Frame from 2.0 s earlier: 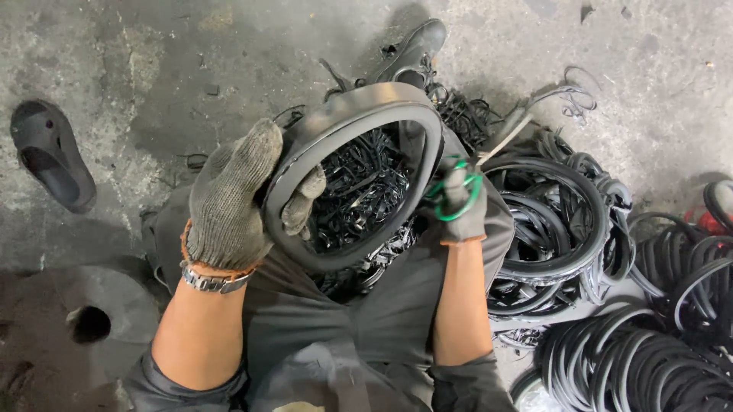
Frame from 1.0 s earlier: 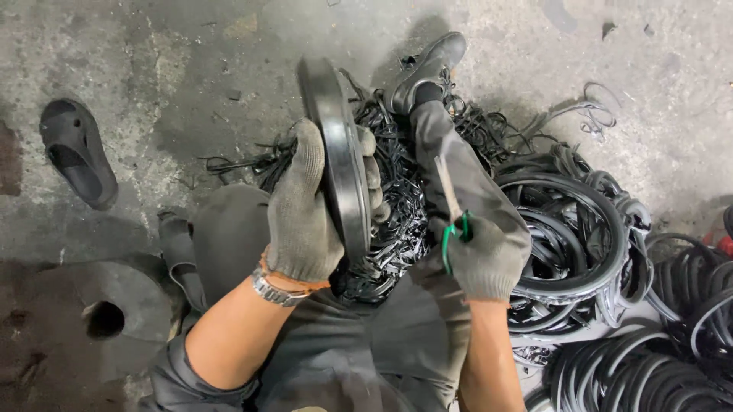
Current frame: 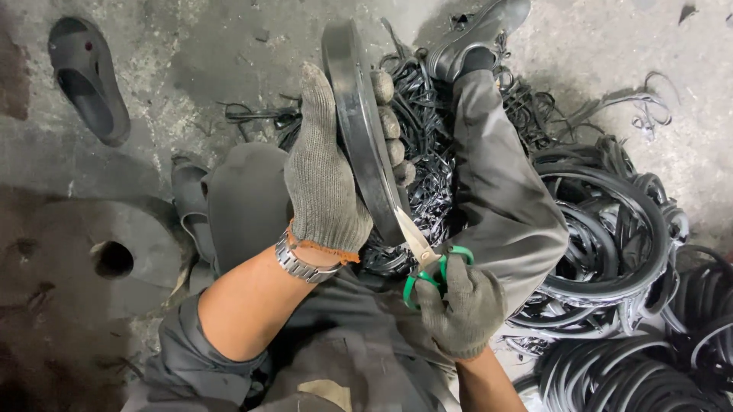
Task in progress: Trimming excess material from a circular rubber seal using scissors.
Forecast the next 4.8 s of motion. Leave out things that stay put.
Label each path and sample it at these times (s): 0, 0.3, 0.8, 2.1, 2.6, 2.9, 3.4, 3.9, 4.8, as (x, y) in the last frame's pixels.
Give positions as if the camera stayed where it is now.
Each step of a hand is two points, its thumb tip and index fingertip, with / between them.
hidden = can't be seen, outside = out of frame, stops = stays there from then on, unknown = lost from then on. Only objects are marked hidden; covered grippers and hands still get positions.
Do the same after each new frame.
black circular rubber seal: (363, 132) (353, 130) (353, 132) (356, 123) (350, 123) (351, 122) (353, 120) (368, 130) (356, 115)
green-handled scissors: (427, 259) (425, 253) (424, 252) (422, 255) (415, 254) (417, 249) (418, 246) (446, 225) (416, 234)
left hand: (306, 67)/(388, 90) (301, 75)/(376, 88) (299, 69)/(377, 87) (302, 64)/(384, 84) (296, 67)/(369, 81) (299, 71)/(367, 84) (307, 74)/(374, 85) (327, 81)/(395, 100) (311, 85)/(370, 83)
right hand: (418, 281)/(448, 252) (420, 278)/(451, 255) (418, 275)/(445, 248) (418, 278)/(445, 250) (407, 278)/(433, 248) (414, 276)/(438, 250) (412, 277)/(446, 249) (437, 253)/(458, 225) (404, 261)/(440, 229)

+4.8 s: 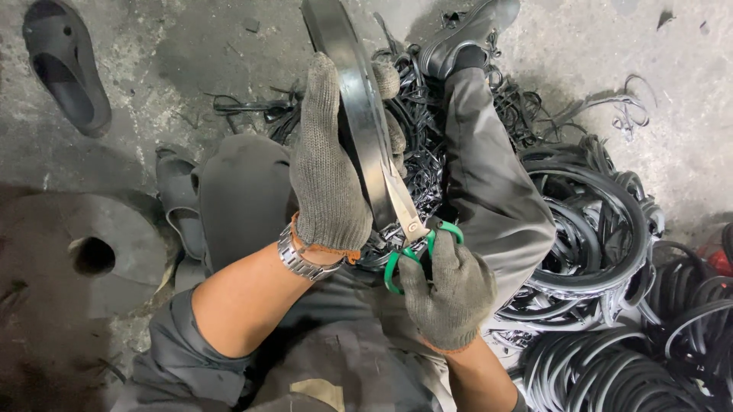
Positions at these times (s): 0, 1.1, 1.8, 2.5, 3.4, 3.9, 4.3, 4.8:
green-handled scissors: (413, 230) (421, 250) (417, 246) (415, 241) (418, 234) (416, 228) (408, 234) (409, 229)
left hand: (314, 76)/(374, 76) (320, 49)/(384, 76) (319, 53)/(387, 84) (315, 63)/(381, 70) (341, 81)/(386, 79) (318, 63)/(379, 81) (326, 66)/(377, 75) (319, 71)/(375, 80)
right hand: (401, 258)/(438, 225) (417, 284)/(438, 261) (414, 273)/(446, 244) (405, 273)/(415, 259) (405, 270)/(434, 245) (403, 259)/(443, 228) (393, 269)/(440, 229) (392, 259)/(437, 224)

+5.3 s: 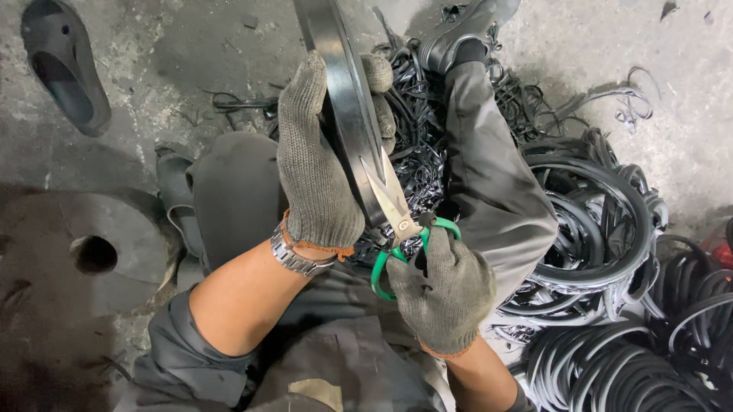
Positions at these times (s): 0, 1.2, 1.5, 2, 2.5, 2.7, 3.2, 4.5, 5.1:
black circular rubber seal: (349, 105) (354, 117) (357, 117) (364, 115) (374, 110) (374, 105) (381, 88) (381, 137) (360, 121)
green-handled scissors: (404, 227) (414, 263) (415, 258) (414, 254) (416, 249) (418, 246) (437, 231) (416, 247) (423, 270)
left hand: (306, 71)/(362, 72) (307, 60)/(377, 65) (307, 67)/(380, 68) (321, 82)/(382, 84) (341, 92)/(397, 88) (356, 114)/(386, 110) (387, 128)/(407, 112) (349, 83)/(404, 96) (316, 62)/(388, 73)
right hand: (388, 260)/(433, 222) (411, 290)/(437, 258) (407, 283)/(433, 255) (409, 283)/(437, 262) (409, 284)/(441, 258) (407, 280)/(444, 249) (424, 267)/(461, 239) (392, 271)/(423, 246) (416, 293)/(440, 267)

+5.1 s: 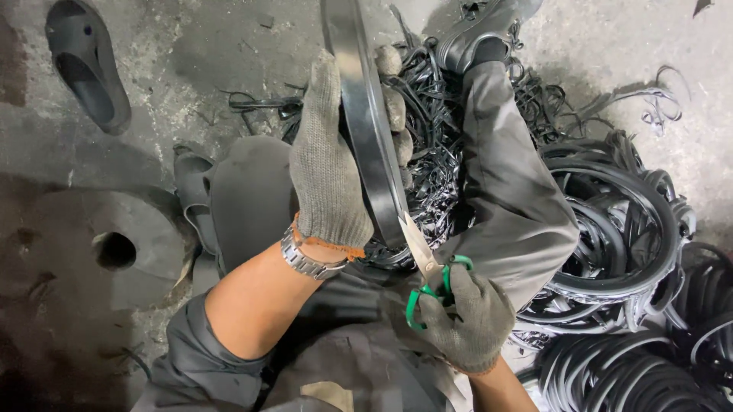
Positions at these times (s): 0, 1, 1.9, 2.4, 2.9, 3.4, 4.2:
black circular rubber seal: (365, 118) (364, 118) (374, 105) (382, 89) (381, 83) (398, 97) (397, 127)
green-handled scissors: (431, 269) (424, 260) (424, 242) (430, 233) (433, 228) (444, 212) (499, 219)
left hand: (320, 58)/(394, 68) (319, 53)/(388, 65) (342, 86)/(388, 90) (363, 105)/(399, 102) (371, 116)/(398, 118) (375, 107)/(419, 97) (365, 76)/(423, 107)
right hand: (424, 292)/(448, 266) (416, 293)/(440, 268) (412, 276)/(446, 248) (416, 270)/(451, 239) (422, 267)/(454, 237) (453, 243)/(458, 214) (491, 242)/(505, 224)

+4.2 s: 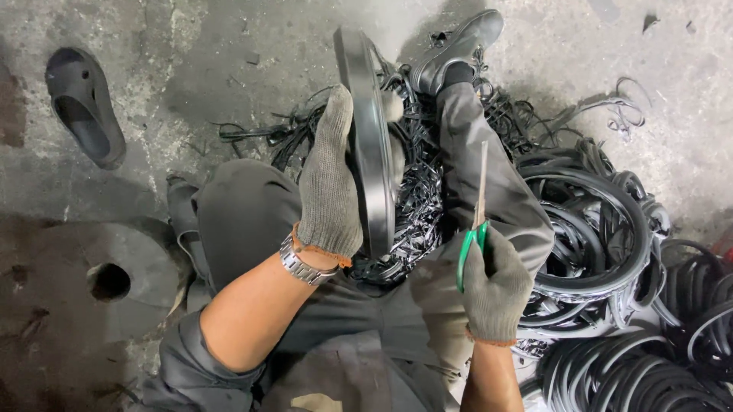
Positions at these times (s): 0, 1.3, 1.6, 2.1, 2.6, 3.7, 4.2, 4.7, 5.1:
black circular rubber seal: (370, 140) (359, 132) (355, 130) (358, 128) (370, 123) (351, 123) (349, 133) (341, 136) (343, 136)
green-handled scissors: (479, 221) (411, 274) (409, 269) (408, 267) (413, 253) (404, 264) (403, 254) (410, 264) (435, 267)
left hand: (336, 96)/(392, 120) (319, 95)/(373, 102) (317, 89)/(374, 92) (325, 110)/(372, 115) (336, 115)/(384, 114) (314, 86)/(367, 84) (311, 81)/(365, 96) (301, 82)/(359, 91) (304, 79)/(361, 92)
right hand: (473, 243)/(485, 226) (405, 305)/(416, 289) (405, 302)/(420, 283) (404, 301)/(415, 291) (402, 287)/(424, 262) (401, 293)/(421, 263) (395, 281)/(425, 249) (414, 287)/(422, 257) (440, 282)/(457, 254)

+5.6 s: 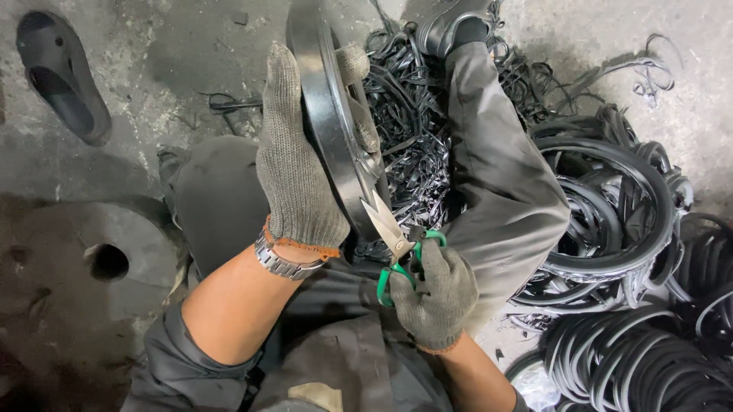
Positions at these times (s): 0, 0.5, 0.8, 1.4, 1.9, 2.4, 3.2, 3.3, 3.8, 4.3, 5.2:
black circular rubber seal: (328, 117) (328, 118) (332, 115) (349, 111) (348, 110) (345, 112) (342, 110) (345, 111) (336, 115) (340, 110) (367, 99)
green-handled scissors: (400, 246) (405, 246) (412, 253) (411, 241) (412, 242) (406, 243) (409, 238) (410, 239) (411, 256) (405, 245) (410, 230)
left hand: (279, 61)/(347, 64) (275, 47)/(354, 61) (280, 49)/(364, 69) (300, 67)/(371, 76) (301, 69)/(372, 78) (293, 57)/(365, 71) (292, 58)/(369, 73) (294, 59)/(371, 74) (290, 53)/(362, 60) (294, 54)/(367, 61) (338, 89)/(383, 94)
right hand: (395, 271)/(426, 234) (397, 268)/(424, 235) (411, 277)/(434, 240) (402, 267)/(433, 234) (403, 269)/(435, 235) (398, 269)/(433, 235) (403, 268)/(428, 245) (404, 266)/(426, 249) (411, 282)/(431, 247) (400, 271)/(428, 237) (402, 263)/(431, 234)

